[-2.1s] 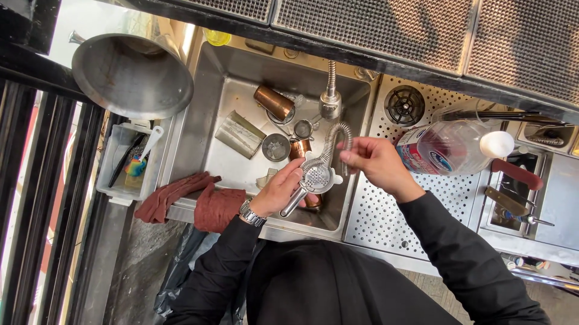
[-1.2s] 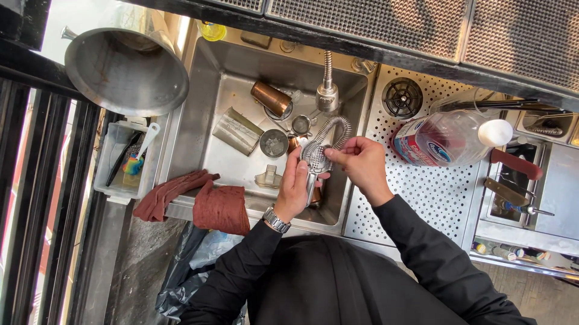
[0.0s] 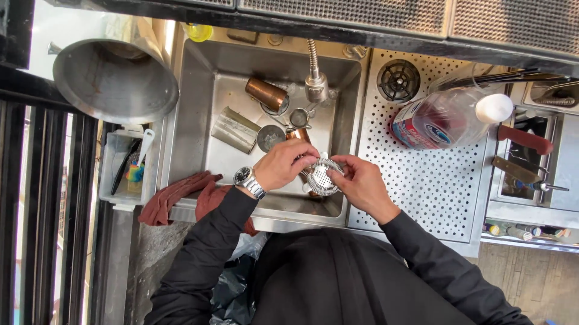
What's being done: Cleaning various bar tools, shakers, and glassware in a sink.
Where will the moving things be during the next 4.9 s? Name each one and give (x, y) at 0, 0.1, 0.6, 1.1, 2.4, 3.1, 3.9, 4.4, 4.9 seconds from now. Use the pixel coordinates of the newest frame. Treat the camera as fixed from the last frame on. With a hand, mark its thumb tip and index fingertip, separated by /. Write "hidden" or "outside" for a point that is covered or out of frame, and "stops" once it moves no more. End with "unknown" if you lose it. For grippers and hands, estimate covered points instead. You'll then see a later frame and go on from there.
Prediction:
steel cocktail strainer: (323, 176) (323, 177) (329, 180) (327, 175) (342, 174) (335, 172) (331, 155) (312, 125) (291, 133)
metal strainer coil spring: (324, 163) (325, 165) (314, 174) (321, 164) (331, 167) (336, 160) (332, 143) hidden hidden
flexible faucet spray head: (316, 88) (316, 88) (316, 88) (316, 88) (316, 88) (316, 88) (316, 88) (316, 94) (304, 99)
left hand: (312, 160)/(315, 155) (314, 159)/(316, 155) (311, 179)/(310, 172) (326, 170)/(325, 152) (329, 170)/(323, 146) (320, 163)/(327, 150) (301, 56)/(298, 49) (290, 80)/(298, 85) (305, 111)/(306, 88)
right hand: (328, 173)/(333, 161) (328, 173)/(334, 161) (329, 182)/(335, 164) (334, 166)/(335, 160) (356, 166)/(353, 161) (356, 164)/(345, 160) (339, 171)/(337, 152) (314, 135)/(309, 125) (297, 139)/(294, 130)

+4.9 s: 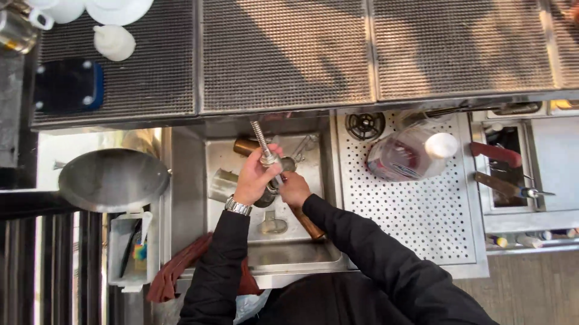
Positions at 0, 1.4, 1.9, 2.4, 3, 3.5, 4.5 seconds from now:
steel cocktail strainer: (276, 183) (279, 190) (283, 195) (282, 188) (291, 187) (284, 198) (284, 186)
metal strainer coil spring: hidden hidden hidden hidden (296, 178) (289, 191) (283, 177)
right hand: (282, 188)/(279, 180) (278, 203)/(280, 186) (287, 187)/(283, 190) (297, 179)/(287, 188) (305, 172)/(291, 182) (294, 182)/(285, 187) (295, 172)/(281, 176)

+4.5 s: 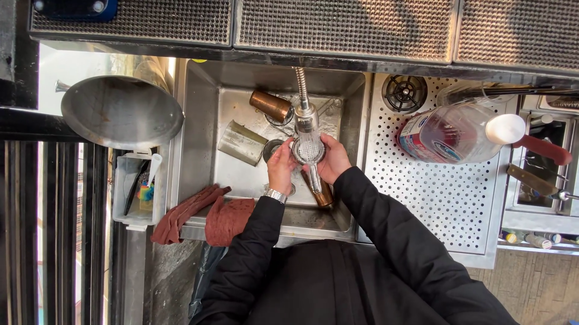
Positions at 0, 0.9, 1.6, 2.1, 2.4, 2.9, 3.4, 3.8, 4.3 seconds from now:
steel cocktail strainer: (308, 150) (311, 150) (317, 142) (308, 137) (313, 134) (323, 134) (327, 131) (327, 135) (309, 155)
metal strainer coil spring: (308, 140) (311, 141) (324, 135) (326, 130) (327, 128) (329, 123) (331, 119) (331, 124) hidden
left hand: (288, 146)/(294, 139) (312, 160)/(296, 142) (314, 174)/(311, 167) (309, 155)/(308, 158) (310, 152)/(306, 153) (312, 163)/(309, 158) (312, 158)/(310, 158) (311, 162)/(312, 158) (308, 161)/(300, 148)
right hand: (323, 136)/(307, 138) (329, 134)/(307, 139) (336, 126)/(313, 130) (327, 128)/(306, 132) (335, 127)/(312, 125) (342, 129)/(321, 128) (344, 128)/(325, 128) (346, 130)/(328, 127) (313, 152)/(305, 153)

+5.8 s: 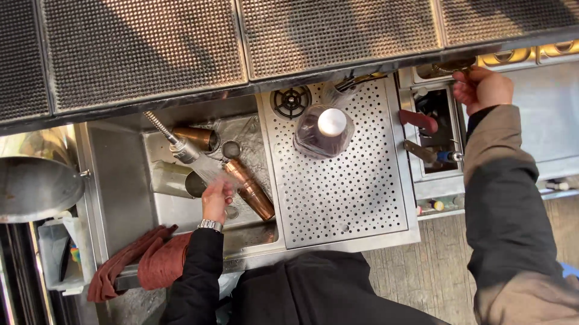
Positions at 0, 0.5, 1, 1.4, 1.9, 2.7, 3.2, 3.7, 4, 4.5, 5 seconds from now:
steel cocktail strainer: (455, 66) (433, 75) (414, 83) hidden hidden hidden hidden hidden hidden hidden hidden
tall copper shaker: (250, 190) (250, 190) (250, 190) (250, 190) (238, 181) (220, 188) (135, 211) stops
steel shaker tin: (195, 184) (195, 184) (195, 184) (195, 184) (195, 184) (195, 184) (195, 184) (202, 179) (192, 183) (144, 218) (132, 230)
gold shaker tin: hidden hidden hidden hidden hidden hidden hidden hidden (226, 196) (214, 189) (215, 191)
left hand: (223, 180)/(227, 182) (235, 216)/(236, 215) (264, 193)/(261, 201) (269, 195)/(261, 197) (262, 197)/(261, 204) (245, 188)/(230, 189) (197, 191)/(155, 181) (205, 193)/(179, 164) (191, 174)/(180, 175) (167, 215)/(132, 215) (187, 167)/(211, 163)

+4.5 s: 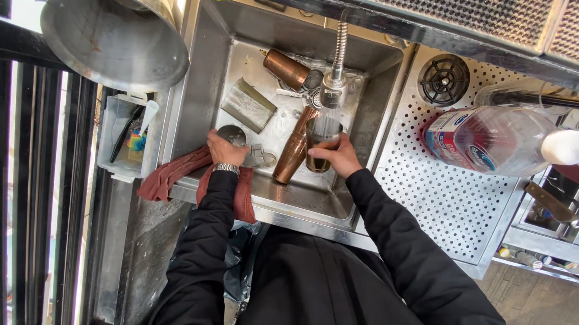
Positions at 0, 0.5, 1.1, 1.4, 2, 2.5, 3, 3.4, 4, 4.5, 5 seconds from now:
steel shaker tin: (231, 139) (227, 149) (227, 149) (227, 149) (227, 149) (227, 149) (227, 149) (227, 149) (227, 149) (233, 145) (308, 129)
gold shaker tin: (321, 144) (327, 148) (309, 127) (332, 132) (325, 134) (336, 137) (337, 137) (335, 132) (329, 132) (350, 159) outside
left hand: (248, 144)/(214, 128) (308, 109)/(326, 114) (327, 133)/(294, 109) (346, 111)/(317, 63) (314, 114)/(316, 104) (328, 127)/(326, 133) (341, 140)/(344, 135) (344, 138)/(344, 139) (342, 136)/(328, 138) (249, 157)/(221, 129) (314, 150)/(306, 108)
right hand: (314, 149)/(326, 134) (344, 127)/(313, 138) (342, 120)/(327, 116) (352, 131)/(345, 147) (350, 130)/(330, 129) (349, 126)/(351, 127) (348, 122)/(335, 127) (348, 122)/(336, 122) (343, 124)/(326, 127) (343, 170)/(364, 144) outside

